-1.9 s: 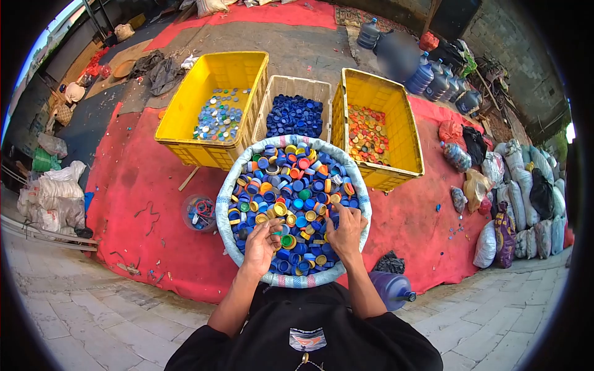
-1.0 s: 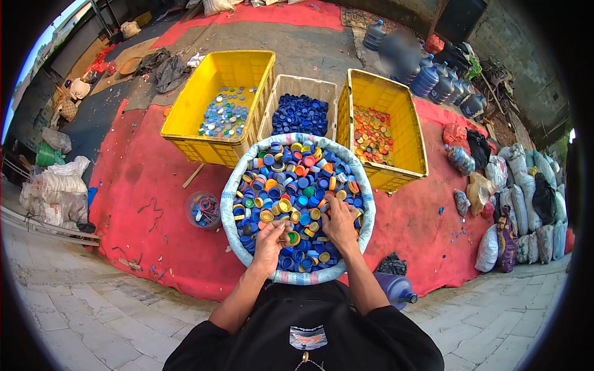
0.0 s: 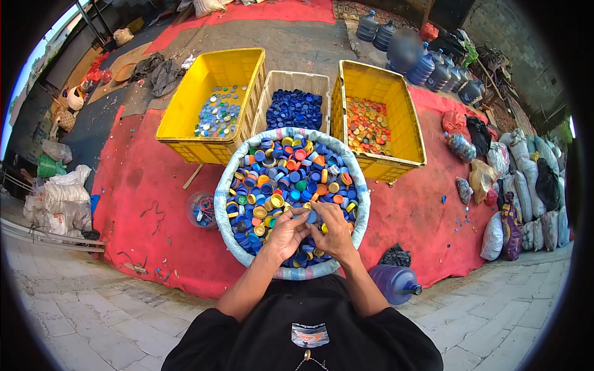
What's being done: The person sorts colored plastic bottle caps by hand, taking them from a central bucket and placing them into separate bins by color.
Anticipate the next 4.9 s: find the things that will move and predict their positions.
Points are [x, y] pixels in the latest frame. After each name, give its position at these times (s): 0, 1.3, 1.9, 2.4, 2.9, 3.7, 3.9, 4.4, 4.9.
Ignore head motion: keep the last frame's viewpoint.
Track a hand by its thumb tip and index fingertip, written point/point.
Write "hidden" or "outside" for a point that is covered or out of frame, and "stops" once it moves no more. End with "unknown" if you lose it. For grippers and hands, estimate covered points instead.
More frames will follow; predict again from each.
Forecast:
light blue bottle caps: [312, 216] [357, 223] [348, 234] [343, 236] [337, 236] [336, 230] [334, 228] [330, 222] [325, 216]
light blue bottle caps: hidden hidden hidden hidden hidden [301, 252] [277, 241] hidden hidden
left hand: [306, 213]/[307, 209] [305, 238]/[302, 218] [300, 251]/[308, 232] [309, 258]/[308, 242] [308, 257]/[306, 243] [310, 256]/[305, 240] [276, 233]/[280, 227] [265, 227]/[262, 226] [278, 222]/[285, 211]
right hand: [312, 225]/[315, 202] [368, 216]/[359, 208] [355, 228]/[348, 220] [347, 231]/[342, 224] [339, 229]/[336, 222] [327, 226]/[328, 217] [313, 221]/[314, 207] [297, 217]/[299, 205] [332, 213]/[322, 203]

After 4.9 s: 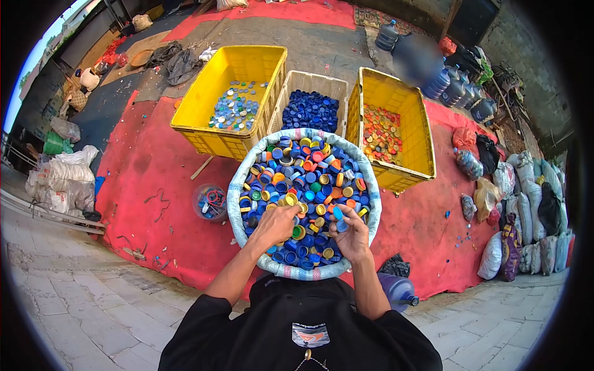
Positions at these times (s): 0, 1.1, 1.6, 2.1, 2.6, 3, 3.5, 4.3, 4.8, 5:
light blue bottle caps: [340, 219] [273, 196] hidden hidden hidden hidden hidden hidden hidden hidden
pair of pale blue bottle caps: hidden hidden hidden hidden hidden hidden hidden [306, 216] [343, 223] [350, 229]
left hand: [292, 221]/[299, 210] [236, 184]/[246, 179] [201, 159]/[216, 165] [246, 202]/[249, 201] [256, 213]/[254, 208] [269, 204]/[268, 190] [274, 195]/[271, 186] [288, 212]/[298, 213] [277, 211]/[273, 204] [276, 217]/[272, 205]
right hand: [346, 216]/[338, 205] [285, 187]/[271, 182] [305, 154]/[312, 143] [310, 190]/[309, 180] [301, 178]/[290, 168] [307, 177]/[308, 163] [323, 207]/[320, 200] [304, 225]/[307, 208] [359, 222]/[344, 204] [365, 223]/[351, 210]

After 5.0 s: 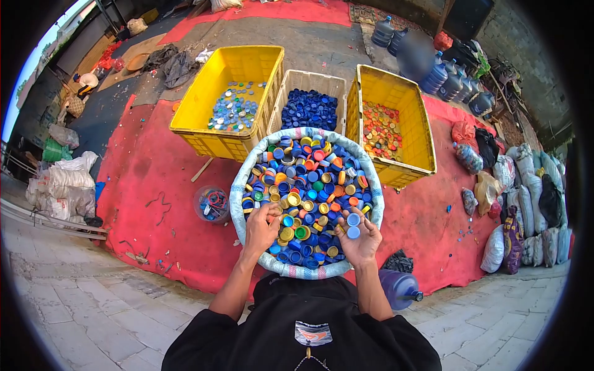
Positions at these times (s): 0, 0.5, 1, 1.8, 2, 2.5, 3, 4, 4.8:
pair of pale blue bottle caps: [354, 226] [350, 236] [349, 236] [357, 237] [363, 236] [360, 229] [360, 229] [363, 230] [337, 221]
left hand: [279, 217]/[275, 205] [290, 228]/[282, 217] [293, 224]/[286, 215] [328, 167]/[322, 155] [329, 167]/[323, 153] [329, 166]/[318, 154] [328, 160]/[321, 154] [332, 161]/[334, 150] [317, 207]/[322, 200]
right hand: [369, 220]/[354, 208] [359, 221]/[352, 222] [362, 220]/[352, 222] [368, 224]/[359, 223] [375, 225]/[365, 223] [369, 215]/[361, 216] [369, 216]/[361, 216] [372, 217]/[365, 218] [319, 219]/[324, 202]

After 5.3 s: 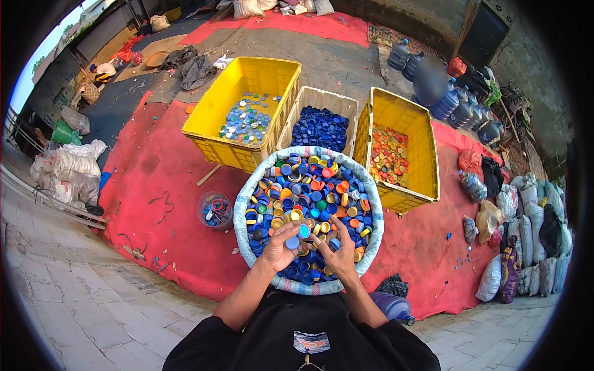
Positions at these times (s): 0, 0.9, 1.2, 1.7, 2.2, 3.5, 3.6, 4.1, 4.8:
sky blue and pale blue bottle caps: [298, 237] [306, 239] [305, 241] [307, 231] [306, 227] [313, 209] [313, 206] [316, 208] [284, 207]
left hand: [296, 227]/[310, 221] [297, 220]/[317, 227] [298, 218]/[308, 234] [310, 212]/[312, 225] [313, 202]/[319, 215] [312, 196]/[326, 196] [311, 192]/[325, 195] [314, 192]/[326, 195] [292, 186]/[290, 189]
right hand: [316, 240]/[326, 224] [307, 251]/[315, 240] [306, 254]/[313, 237] [305, 251]/[313, 227] [312, 225]/[320, 216] [317, 212]/[323, 202] [317, 211]/[324, 200] [317, 213]/[325, 197] [337, 219]/[330, 213]

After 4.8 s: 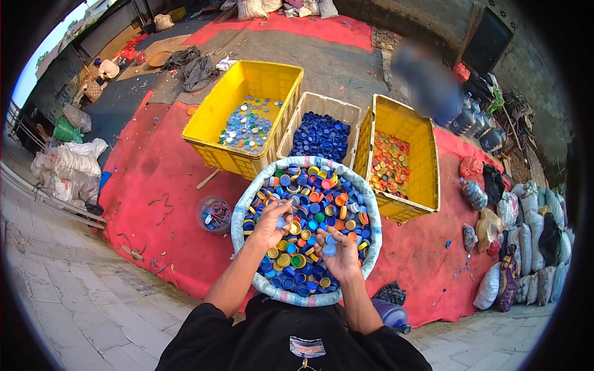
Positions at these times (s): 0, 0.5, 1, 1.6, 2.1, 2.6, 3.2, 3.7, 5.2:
pair of pale blue bottle caps: [329, 246] [269, 140] hidden hidden hidden hidden hidden hidden hidden
sky blue and pale blue bottle caps: [281, 221] [227, 132] hidden hidden hidden hidden hidden hidden hidden
left hand: [290, 200]/[288, 203] [203, 120]/[226, 123] [245, 214]/[245, 213] [273, 230]/[271, 229] [278, 230]/[275, 228] [312, 215]/[311, 203] [315, 212]/[319, 201] [298, 210]/[297, 207] [298, 213]/[296, 203]
right hand: [334, 234]/[328, 227] [284, 126]/[272, 131] unknown

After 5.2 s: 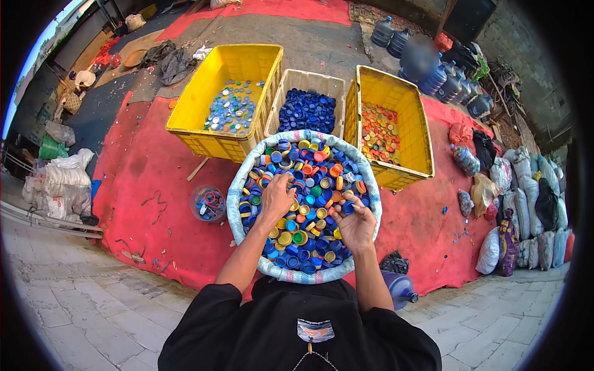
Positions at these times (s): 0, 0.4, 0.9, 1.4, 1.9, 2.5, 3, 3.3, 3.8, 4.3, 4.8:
dark blue bottle caps: [348, 208] [353, 230] hidden hidden hidden [331, 215] hidden hidden hidden hidden hidden
dark blue bottle caps: hidden hidden [273, 211] [259, 237] [270, 235] [292, 218] hidden hidden hidden hidden hidden
orange bottle cap: hidden hidden hidden hidden hidden hidden hidden hidden [348, 206] [353, 213] [360, 250]
left hand: [293, 189]/[290, 179] [298, 188]/[295, 180] [276, 198]/[279, 194] [256, 223]/[262, 223] [269, 221]/[274, 219] [282, 204]/[296, 202] [268, 94]/[289, 113] [256, 163]/[271, 162] [285, 226]/[281, 223] [320, 221]/[315, 212] [333, 207]/[333, 196]
right hand: [357, 207]/[348, 196] [363, 222]/[354, 220] [334, 204]/[342, 204] [322, 203]/[330, 188] [319, 199]/[326, 186] [342, 203]/[329, 197] [359, 119]/[345, 124] [373, 185]/[371, 175] [348, 215]/[356, 199] [350, 216]/[359, 201] [373, 236]/[365, 230]

